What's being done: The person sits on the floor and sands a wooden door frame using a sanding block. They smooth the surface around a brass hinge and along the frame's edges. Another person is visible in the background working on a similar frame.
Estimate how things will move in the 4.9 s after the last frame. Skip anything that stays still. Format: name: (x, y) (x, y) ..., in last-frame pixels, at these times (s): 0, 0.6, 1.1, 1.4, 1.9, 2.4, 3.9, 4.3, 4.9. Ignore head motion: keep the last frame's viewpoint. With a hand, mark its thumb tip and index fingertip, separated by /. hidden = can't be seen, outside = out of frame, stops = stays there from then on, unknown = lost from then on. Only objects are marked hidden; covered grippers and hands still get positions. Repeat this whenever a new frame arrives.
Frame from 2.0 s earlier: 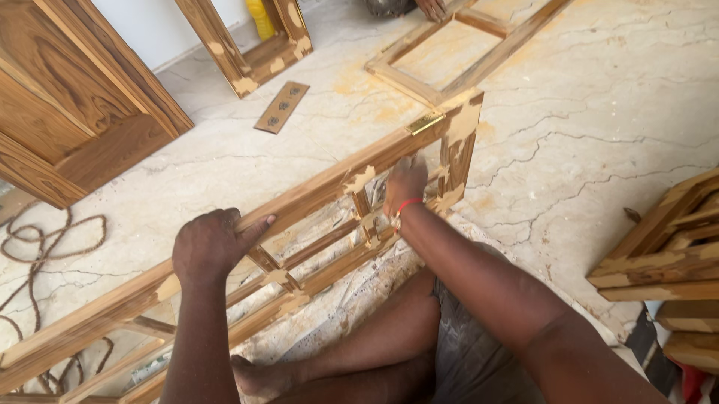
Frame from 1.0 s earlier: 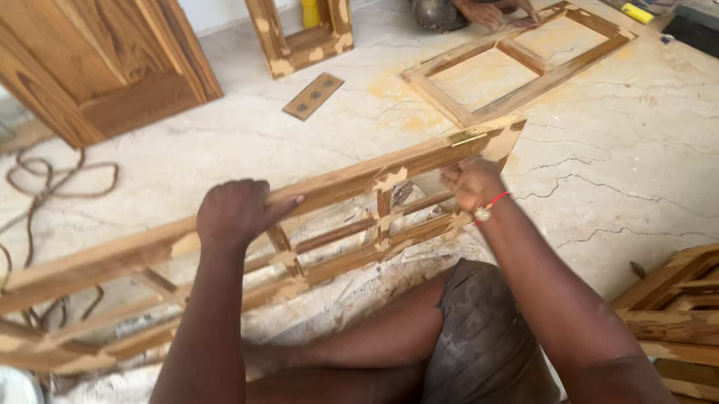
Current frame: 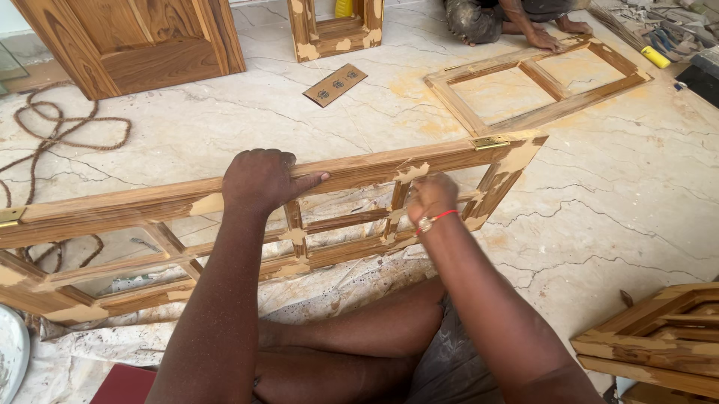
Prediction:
wooden lattice door frame with brass hinges: (295, 235) (280, 248) (278, 264) (266, 253) (254, 247) (295, 233) (317, 229) (321, 232) (317, 242)
small folded piece of sandpaper: (416, 186) (415, 208) hidden hidden hidden hidden (434, 185) (436, 182) (453, 197)
left hand: (330, 180)/(287, 174) (318, 197)/(280, 193) (341, 222)/(322, 211) (326, 215)/(318, 209) (326, 207)/(308, 202) (338, 211)/(296, 211) (347, 178)/(300, 178) (348, 179)/(301, 180) (342, 188)/(296, 189)
right hand: (430, 177)/(425, 174) (391, 213)/(394, 193) (284, 169)/(288, 148) (296, 172)/(300, 152) (300, 176)/(305, 156) (313, 186)/(320, 168) (413, 202)/(418, 191) (414, 193)/(427, 171) (456, 194)/(454, 194)

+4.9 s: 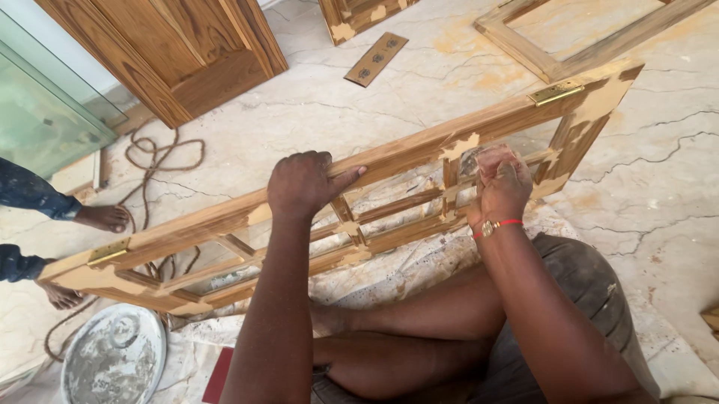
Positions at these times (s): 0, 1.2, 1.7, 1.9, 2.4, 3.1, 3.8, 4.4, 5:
wooden lattice door frame with brass hinges: (348, 227) (356, 218) (356, 219) (358, 217) (359, 213) (358, 213) (359, 216) (360, 210) (355, 215)
small folded piece of sandpaper: (494, 159) (600, 135) (588, 133) (588, 130) (575, 136) (587, 157) (564, 167) (562, 153) (562, 146)
left hand: (364, 169)/(322, 176) (367, 165)/(323, 175) (365, 164)/(323, 169) (363, 163)/(320, 171) (363, 159)/(321, 168) (358, 156)/(320, 163) (354, 160)/(316, 156) (354, 161)/(313, 169) (350, 162)/(310, 168)
right hand: (499, 155)/(495, 156) (618, 132)/(611, 132) (573, 137)/(587, 133) (572, 126)/(587, 127) (566, 127)/(577, 134) (592, 159)/(584, 156) (555, 169)/(558, 170) (553, 160)/(566, 169) (549, 148)/(562, 149)

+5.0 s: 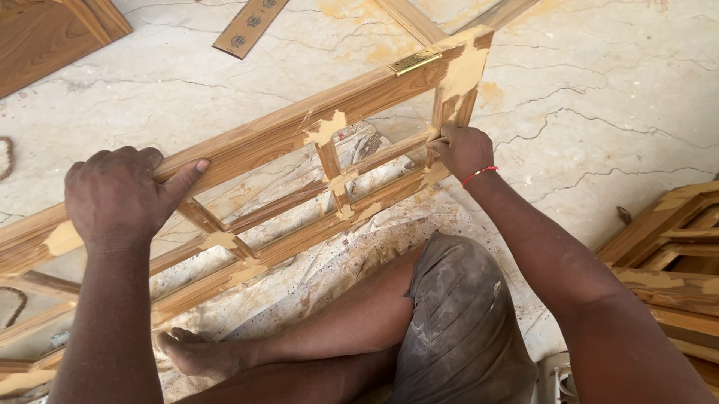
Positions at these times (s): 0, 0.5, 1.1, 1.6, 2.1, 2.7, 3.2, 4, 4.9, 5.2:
wooden lattice door frame with brass hinges: (221, 239) (217, 240) (212, 241) (209, 241) (207, 234) (211, 235) (214, 240) (210, 232) (202, 233) (206, 239)
small folded piece of sandpaper: (440, 139) (427, 136) (356, 171) (354, 170) (373, 157) (435, 158) (443, 160) (432, 149) (419, 155) (422, 158)
left hand: (203, 175)/(148, 186) (204, 172)/(149, 181) (205, 163)/(150, 174) (213, 159)/(153, 178) (206, 163)/(149, 176) (208, 166)/(151, 170) (208, 167)/(149, 179) (205, 173)/(146, 185) stops
right hand: (429, 141)/(441, 142) (417, 143)/(419, 140) (363, 173)/(368, 168) (354, 172)/(360, 168) (369, 166)/(372, 163) (433, 157)/(436, 154) (431, 157)/(435, 159) (422, 158)/(434, 173) (414, 161)/(428, 170) (420, 166)/(421, 160)

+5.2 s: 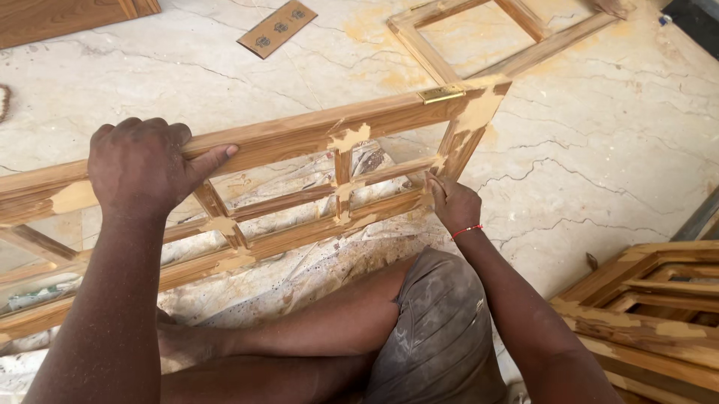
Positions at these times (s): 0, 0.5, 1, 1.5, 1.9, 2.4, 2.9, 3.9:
small folded piece of sandpaper: (431, 183) (410, 200) (394, 214) (410, 210) (375, 218) (363, 221) (363, 216) (418, 202)
left hand: (230, 160)/(170, 167) (236, 158)/(179, 155) (241, 158)/(185, 151) (243, 157)/(186, 151) (246, 154)/(187, 156) (248, 151)/(188, 157) (249, 149)/(189, 152) (241, 155)/(184, 156)
right hand: (429, 190)/(430, 185) (411, 224)/(406, 199) (412, 221)/(399, 202) (425, 219)/(410, 198) (386, 223)/(368, 209) (374, 225)/(362, 209) (372, 226)/(361, 208) (433, 227)/(416, 205)

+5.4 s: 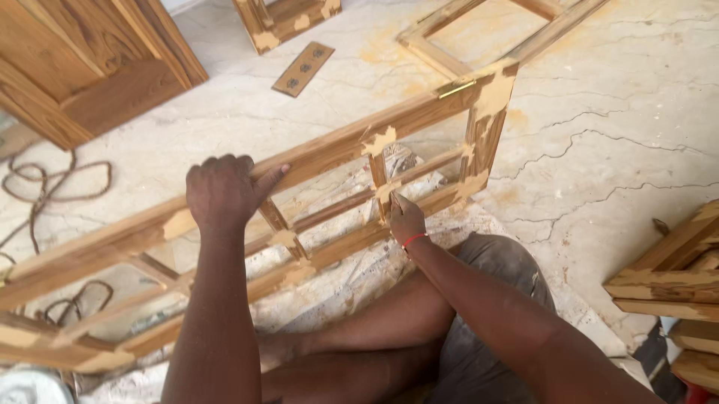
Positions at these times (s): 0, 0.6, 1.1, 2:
wooden lattice door frame with brass hinges: (284, 237) (281, 225) stops
small folded piece of sandpaper: (394, 200) (390, 187) (391, 186) (407, 192)
right hand: (389, 195)/(387, 185) (389, 197)/(389, 182) (393, 191)/(392, 178) (404, 197)/(409, 189)

